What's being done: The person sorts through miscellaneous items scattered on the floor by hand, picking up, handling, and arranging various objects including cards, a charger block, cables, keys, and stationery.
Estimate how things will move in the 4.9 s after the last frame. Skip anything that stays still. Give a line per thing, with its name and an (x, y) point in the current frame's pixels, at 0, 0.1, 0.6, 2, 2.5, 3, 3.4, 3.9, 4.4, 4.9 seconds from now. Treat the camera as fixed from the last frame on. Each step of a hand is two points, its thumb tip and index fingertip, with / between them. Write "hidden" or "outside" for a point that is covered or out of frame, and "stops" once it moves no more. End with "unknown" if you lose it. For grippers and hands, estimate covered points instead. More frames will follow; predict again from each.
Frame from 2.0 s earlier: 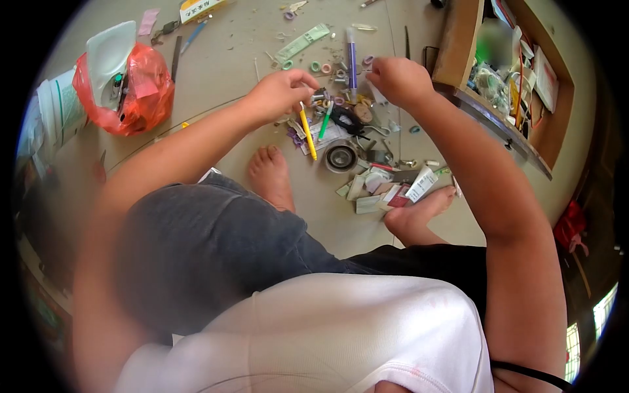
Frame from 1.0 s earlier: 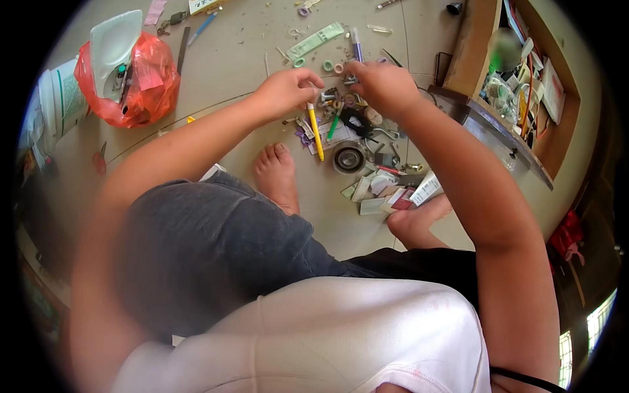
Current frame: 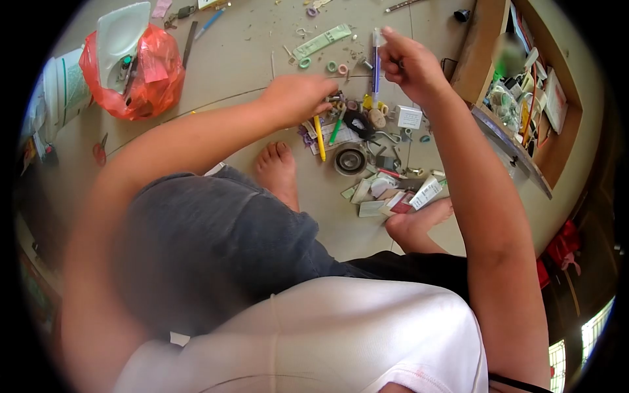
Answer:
handful of small metal parts: (398, 65) (398, 67) (396, 76) (394, 46) (394, 60) (394, 75) (393, 86) (382, 91) (371, 96) (385, 72)
left hand: (327, 104)/(329, 91) (328, 104)/(328, 91) (316, 95)/(319, 82) (350, 59)/(358, 39) (286, 93)/(293, 85) (294, 86)/(297, 78) (320, 103)/(339, 96) (302, 112)/(301, 112) (305, 116)/(315, 111) (309, 108)/(328, 95)
right hand: (382, 37)/(385, 54) (362, 51)/(378, 60) (389, 55)/(380, 66) (393, 21)/(388, 35) (358, 108)/(363, 101) (360, 102)/(362, 102) (385, 64)/(379, 80) (341, 91)/(346, 80) (353, 86)/(358, 81) (371, 76)/(386, 74)

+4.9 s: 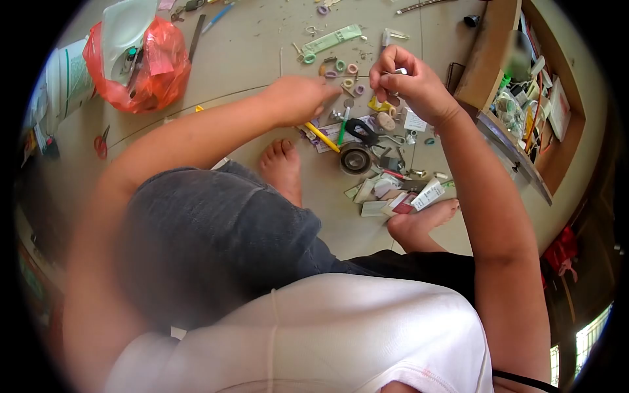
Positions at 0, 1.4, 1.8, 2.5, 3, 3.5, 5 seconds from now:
yellow pen with white cap: (319, 135) (319, 135) (319, 135) (319, 135) (324, 137) (302, 138) (302, 138)
green pen: (343, 127) (343, 127) (343, 127) (330, 124) (320, 123) hidden hidden
purple pen with clear cap: (386, 41) (386, 41) (386, 41) (386, 41) (363, 50) stops
coiled black cable: (361, 131) (361, 131) (361, 131) (366, 132) (338, 107) (306, 119) (306, 119)
dark gray card: hidden hidden hidden hidden (362, 97) (347, 104) (347, 104)
beige oval piece: (385, 121) (385, 121) (385, 121) (385, 121) (356, 83) (343, 89) hidden
small yellow wrapper: (378, 104) (378, 104) (378, 104) (378, 104) (345, 74) stops
handful of small metal parts: (397, 75) (392, 65) (557, 121) hidden hidden hidden hidden
white printed card: (330, 136) (330, 136) (330, 136) (336, 133) (340, 131) (318, 150) (318, 150)
left hand: (317, 107)/(336, 95) (373, 75)/(396, 59) (328, 94)/(337, 87) (326, 135)/(346, 137) (319, 110)/(326, 103) (297, 113)/(305, 107) (306, 113)/(325, 108)
right hand: (382, 79)/(397, 77) (399, 34)/(383, 39) (552, 94)/(553, 112) (441, 122)/(438, 111) (399, 116)/(404, 103) (358, 104)/(368, 84) (355, 94)/(353, 83)

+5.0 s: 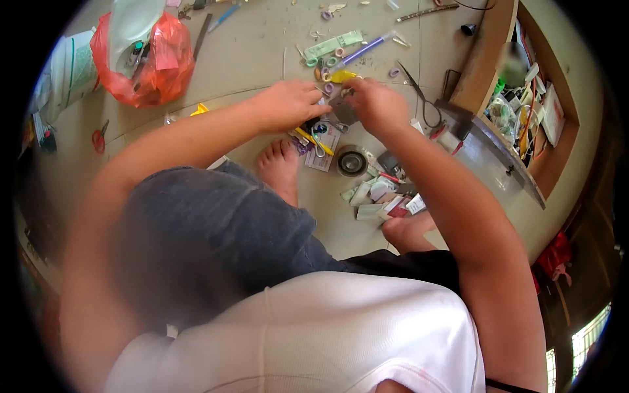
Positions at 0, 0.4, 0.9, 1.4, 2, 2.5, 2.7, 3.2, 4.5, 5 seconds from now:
large black scissors: (420, 93) (420, 93) (420, 93) (420, 93) (420, 93) (416, 85) (414, 82) (411, 75) (342, 81) (297, 84)
dark gray card: (345, 108) (348, 106) (346, 109) (454, 63) hidden hidden hidden hidden hidden hidden
small green ring: (311, 62) (311, 62) (311, 62) (311, 62) (316, 63) (315, 62) (315, 62) (314, 62) hidden (296, 56)
left hand: (306, 114)/(325, 110) (308, 115)/(327, 111) (307, 117)/(325, 111) (308, 106)/(320, 100) (311, 65)/(309, 58) (322, 82)/(327, 79) (326, 87)/(328, 84) (312, 62)/(319, 63) (323, 78)/(323, 71) (301, 47)/(300, 47)
right hand: (354, 97)/(352, 87) (364, 100)/(368, 94) (358, 106)/(361, 105) (463, 60)/(458, 58) (409, 76)/(405, 66) (395, 78)/(394, 69) (389, 76)/(389, 65) (413, 84)/(416, 82) (362, 57)/(362, 60) (351, 41)/(351, 43)

